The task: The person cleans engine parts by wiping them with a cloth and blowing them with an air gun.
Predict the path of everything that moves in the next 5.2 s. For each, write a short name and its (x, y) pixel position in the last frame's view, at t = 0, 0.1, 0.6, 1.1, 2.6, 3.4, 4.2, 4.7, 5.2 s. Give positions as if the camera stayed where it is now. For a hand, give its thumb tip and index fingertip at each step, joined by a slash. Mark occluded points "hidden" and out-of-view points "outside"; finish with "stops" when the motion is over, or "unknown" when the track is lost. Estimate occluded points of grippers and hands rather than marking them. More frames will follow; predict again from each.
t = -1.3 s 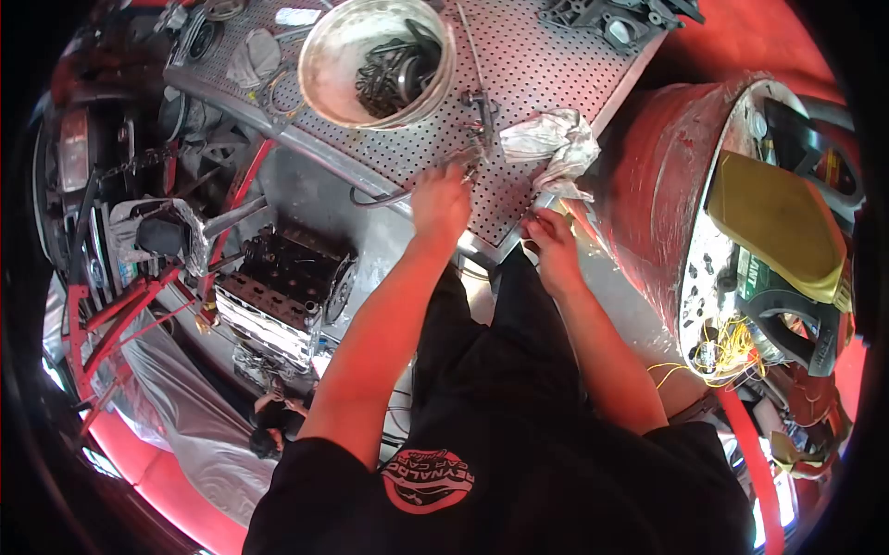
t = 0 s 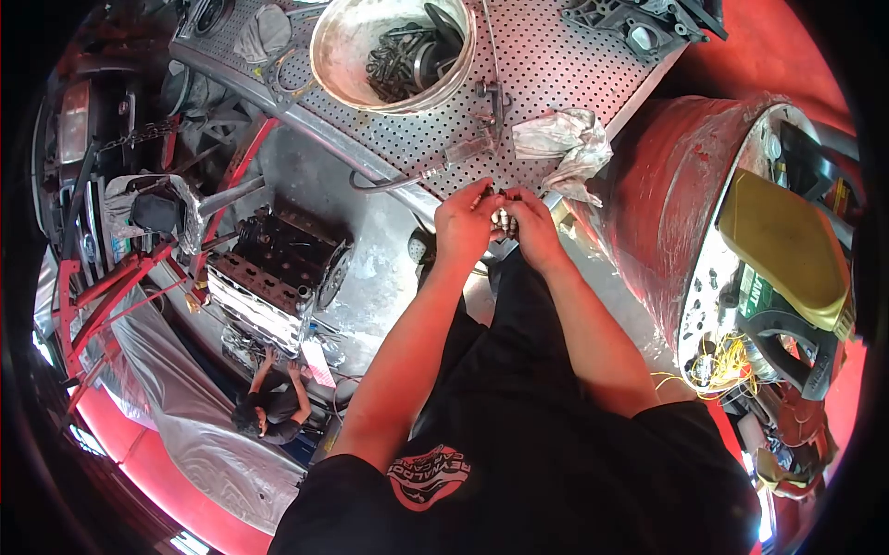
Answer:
air blow gun with long nozzle: (495, 119) (495, 119) (495, 119) (495, 119) (479, 171) (322, 512) (334, 511) (336, 499) (387, 438)
bunch of small cylindrical metal engine parts: (503, 221) (500, 227) (475, 243) (371, 301) (601, 297) (475, 462) (455, 453) (470, 421) (537, 348)
left hand: (495, 198)/(489, 180) (494, 205)/(488, 187) (456, 248)/(443, 212) (369, 335)/(361, 324) (457, 236)/(459, 192) (311, 536)/(305, 526) (312, 523)/(308, 514) (320, 512)/(315, 503) (362, 465)/(357, 451)
right hand: (506, 199)/(495, 199) (505, 208)/(494, 205) (497, 225)/(472, 214) (415, 291)/(379, 278) (579, 289)/(594, 280) (457, 453)/(471, 456) (462, 453)/(464, 449) (484, 414)/(477, 413) (539, 330)/(535, 332)

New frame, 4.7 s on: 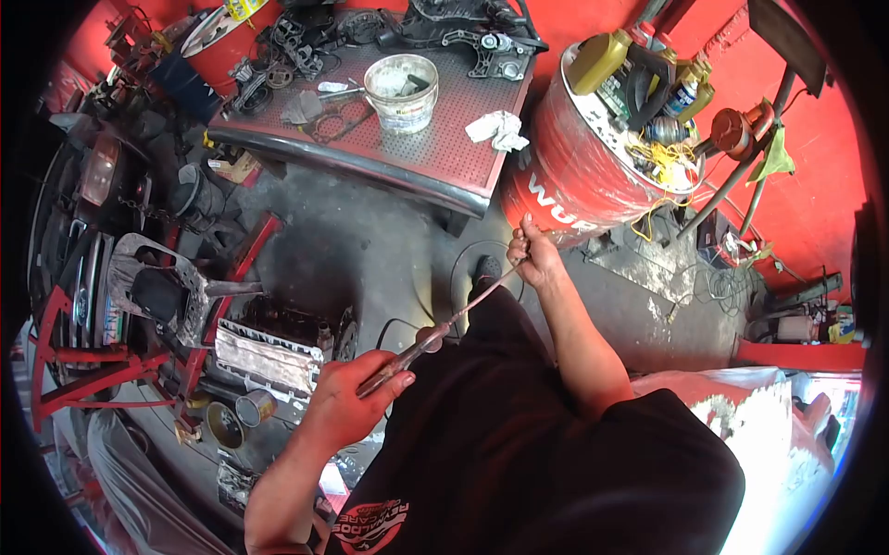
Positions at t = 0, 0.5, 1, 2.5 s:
air blow gun with long nozzle: (428, 340) (467, 193) (464, 98) (433, 129)
bunch of small cylindrical metal engine parts: (525, 246) (533, 179) (501, 122) (491, 111)
crumpled white cloth: (497, 130) (497, 130) (497, 130) (450, 114)
left hand: (406, 378)/(395, 366) (454, 222)/(444, 219) (467, 122)/(462, 105) (468, 101)/(453, 101)
right hand: (528, 213)/(525, 226) (525, 162)/(526, 173) (497, 125)/(501, 119) (481, 93)/(480, 101)

